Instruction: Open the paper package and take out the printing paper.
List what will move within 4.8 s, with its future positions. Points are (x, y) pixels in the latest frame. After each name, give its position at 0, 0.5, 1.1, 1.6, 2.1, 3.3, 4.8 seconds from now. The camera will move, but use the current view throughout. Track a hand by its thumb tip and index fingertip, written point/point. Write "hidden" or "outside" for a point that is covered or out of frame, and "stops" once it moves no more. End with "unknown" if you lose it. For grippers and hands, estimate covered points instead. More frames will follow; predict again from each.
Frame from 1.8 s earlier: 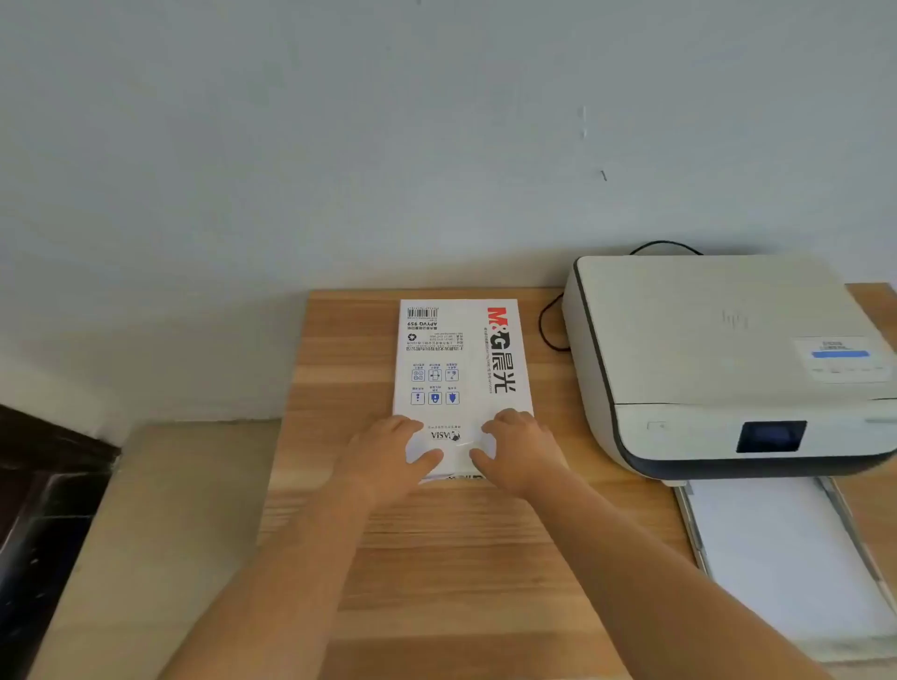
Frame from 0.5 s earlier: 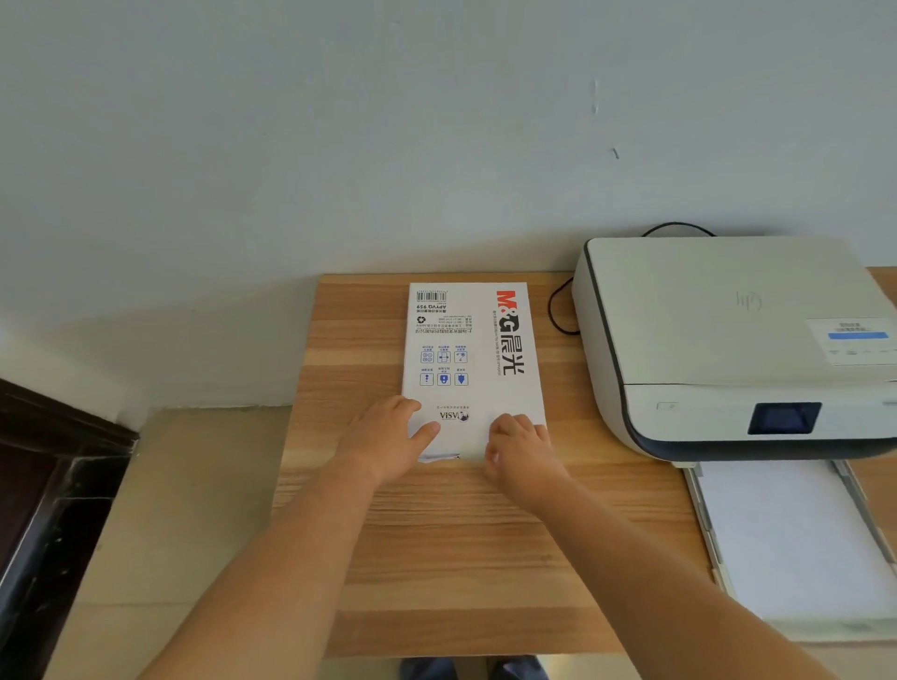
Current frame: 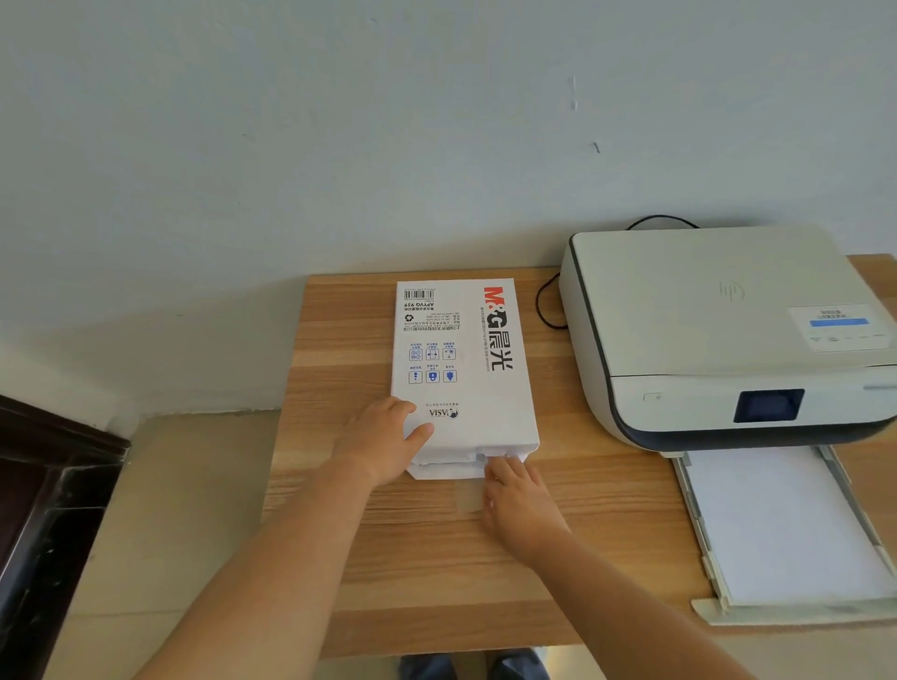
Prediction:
left hand: (430, 421)/(413, 402) (443, 427)/(427, 402) (440, 435)/(428, 408) (447, 430)/(436, 403) (460, 434)/(449, 406) (458, 463)/(453, 406) (466, 450)/(471, 429)
right hand: (488, 525)/(492, 516) (494, 524)/(497, 524) (497, 452)/(520, 400) (507, 456)/(535, 404) (527, 467)/(546, 411) (534, 466)/(556, 415) (518, 455)/(531, 407)

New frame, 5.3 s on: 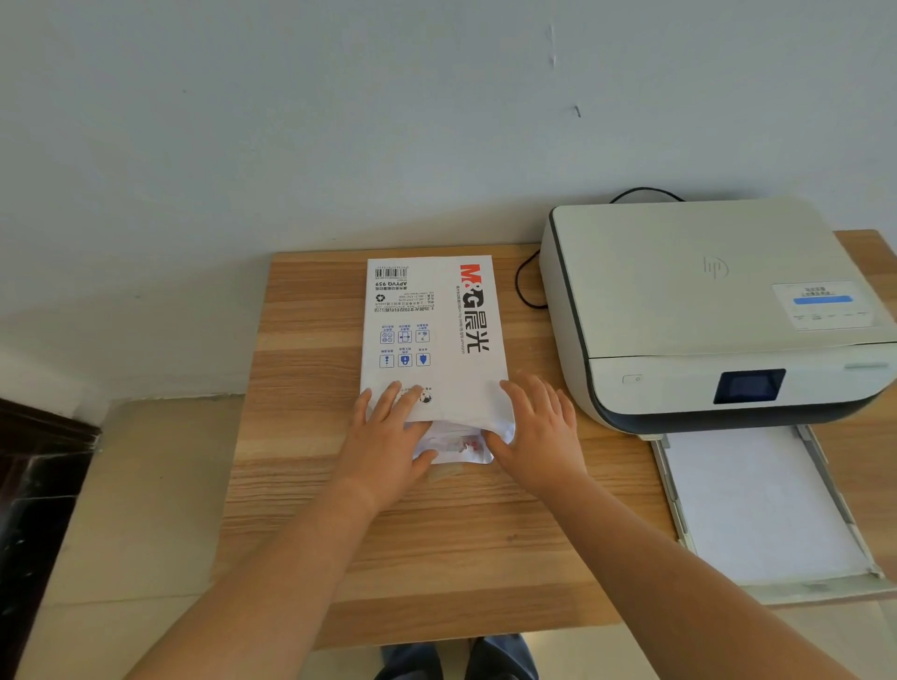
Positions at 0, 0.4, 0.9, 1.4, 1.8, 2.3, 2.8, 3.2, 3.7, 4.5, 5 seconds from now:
stack of white printing paper: hidden hidden hidden hidden hidden (440, 472) (438, 482) (445, 490) (444, 507) (441, 517) (447, 527)
left hand: (427, 457)/(421, 430) (427, 436)/(423, 416) (420, 436)/(415, 433) (405, 444)/(411, 447) (410, 464)/(413, 464) (409, 488)/(411, 496) (411, 522)/(415, 522) (416, 501)/(393, 497) (394, 482)/(365, 466) (383, 506)/(361, 469) (409, 517)/(380, 474)
right hand: (485, 429)/(505, 381) (487, 423)/(505, 376) (487, 424)/(505, 375) (486, 428)/(505, 378) (486, 441)/(503, 389) (522, 469)/(534, 466) (511, 478)/(504, 482) (516, 491)/(506, 494) (514, 522)/(506, 516) (517, 495)/(507, 483) (511, 509)/(501, 481)

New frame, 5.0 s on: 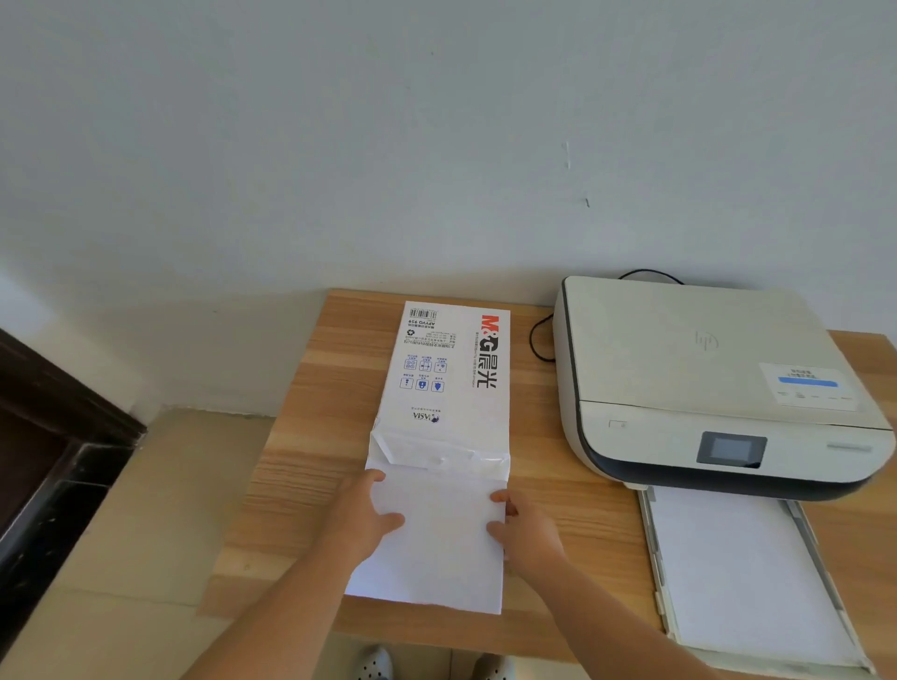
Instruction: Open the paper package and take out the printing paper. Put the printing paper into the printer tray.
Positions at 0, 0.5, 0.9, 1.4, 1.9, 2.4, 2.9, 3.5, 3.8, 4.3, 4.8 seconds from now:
stack of white printing paper: (435, 531) (433, 546) (420, 565) (411, 580) (401, 607) (457, 570) (619, 594) (777, 577) (816, 556) (870, 543) outside
left hand: (402, 515)/(384, 475) (383, 550)/(370, 493) (367, 585)/(356, 518) (357, 615)/(345, 530) (337, 633)/(334, 543) (388, 606)/(368, 504) (551, 626)/(506, 521) (713, 604)/(657, 500) (746, 574)/(695, 479) (815, 575)/(745, 482) (857, 627)/(776, 532)
right hand: (494, 525)/(489, 499) (497, 554)/(495, 515) (490, 595)/(490, 548) (484, 607)/(485, 559) (480, 631)/(483, 578) (552, 595)/(547, 539) (738, 627)/(716, 558) outside/(880, 555) outside outside outside

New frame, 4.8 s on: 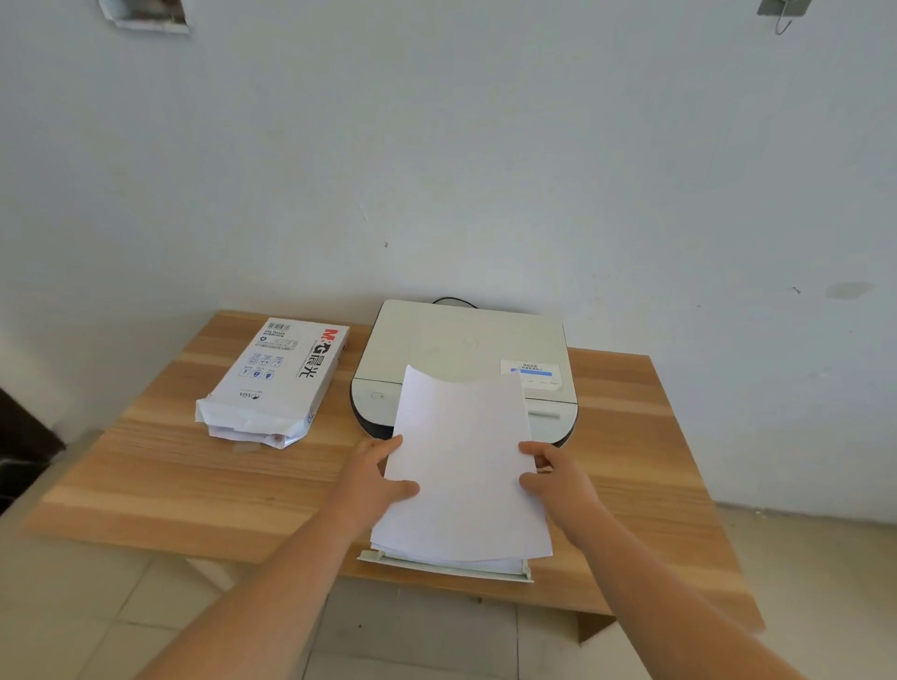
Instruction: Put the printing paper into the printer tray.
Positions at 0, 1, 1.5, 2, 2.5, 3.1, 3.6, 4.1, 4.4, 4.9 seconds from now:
stack of white printing paper: (462, 467) (455, 542) (456, 553) (456, 562) (459, 538) (459, 514) (460, 502) stops
left hand: (419, 484)/(399, 434) (414, 560)/(400, 512) (413, 573)/(396, 527) (408, 589)/(391, 548) (407, 557)/(392, 528) (407, 523)/(402, 501) (412, 494)/(402, 476) (414, 487)/(404, 467) (414, 490)/(409, 468) (411, 519)/(423, 493)
right hand: (526, 480)/(519, 449) (516, 573)/(511, 544) (519, 581)/(515, 552) (520, 593)/(518, 565) (516, 569)/(515, 543) (521, 546)/(515, 527) (514, 515)/(512, 502) (512, 504)/(515, 490) (509, 505)/(510, 487) (505, 519)/(499, 495)

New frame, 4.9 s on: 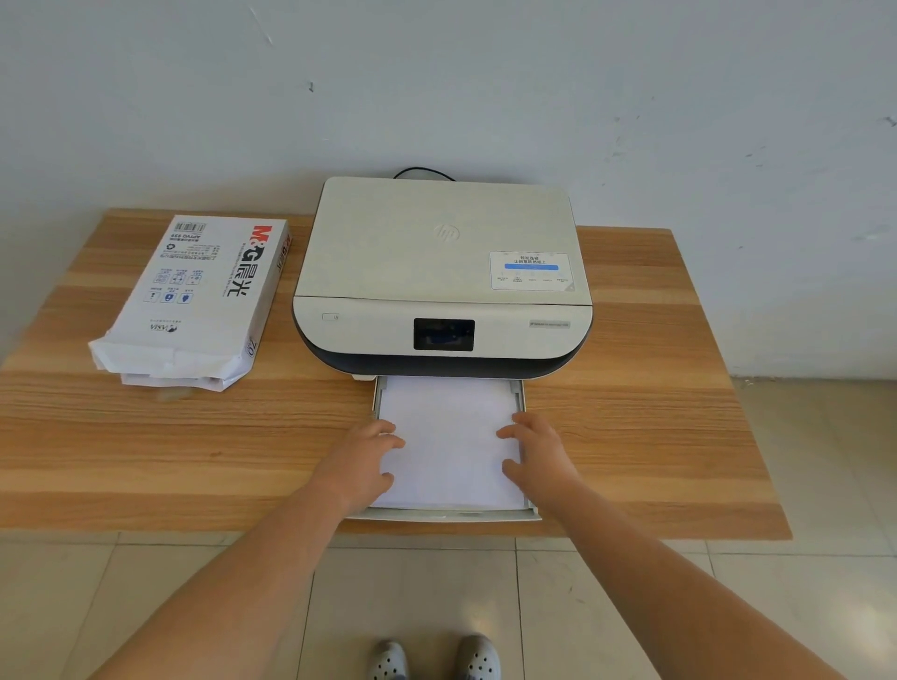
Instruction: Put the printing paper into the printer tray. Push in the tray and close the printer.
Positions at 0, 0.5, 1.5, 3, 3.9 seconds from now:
left hand: (391, 469)/(403, 434) (401, 493)/(414, 436) (399, 495)/(413, 444) (401, 483)/(413, 433) (372, 413)/(369, 426)
right hand: (506, 457)/(496, 428) (495, 496)/(476, 456) (491, 493)/(480, 447) (484, 483)/(476, 430) (529, 425)/(525, 435)

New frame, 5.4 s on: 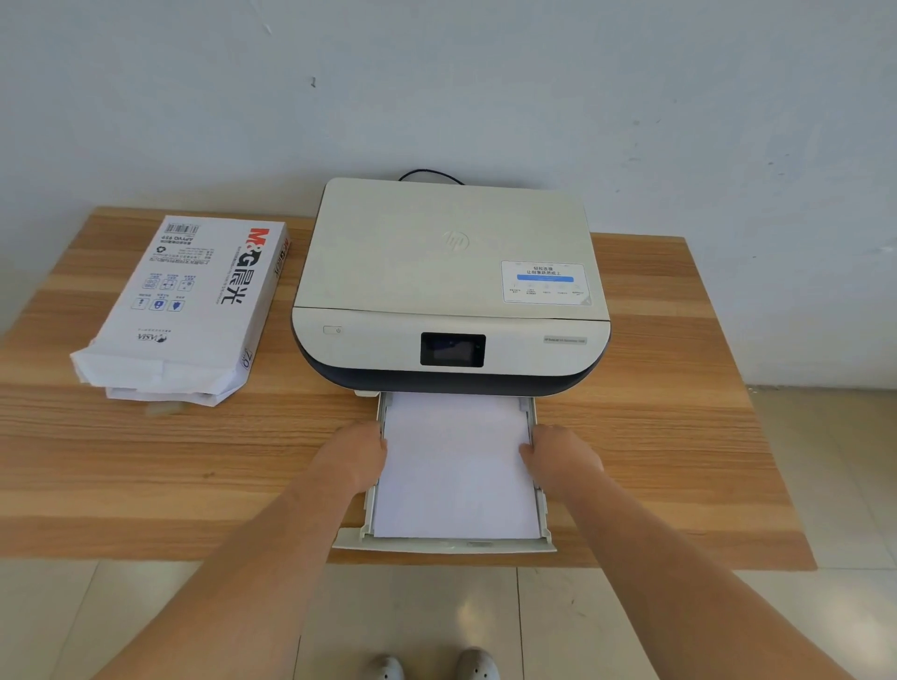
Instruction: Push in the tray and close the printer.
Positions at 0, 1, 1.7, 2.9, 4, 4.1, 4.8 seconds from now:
stack of white printing paper: (455, 463) (455, 463) (455, 463) (455, 463) (454, 455) (454, 453) (455, 438)
printer paper tray: (455, 471) (456, 471) (456, 472) (455, 472) (455, 465) (454, 463) (455, 447)
left hand: (381, 432)/(377, 442) (378, 434)/(374, 437) (403, 440)/(383, 425) (423, 549)/(404, 476) (419, 531)/(399, 459) (419, 529)/(398, 455) (420, 504)/(401, 428)
right hand: (532, 441)/(535, 448) (539, 448)/(536, 446) (524, 442)/(540, 443) (494, 563)/(513, 499) (494, 534)/(504, 452) (493, 532)/(504, 448) (492, 505)/(506, 421)

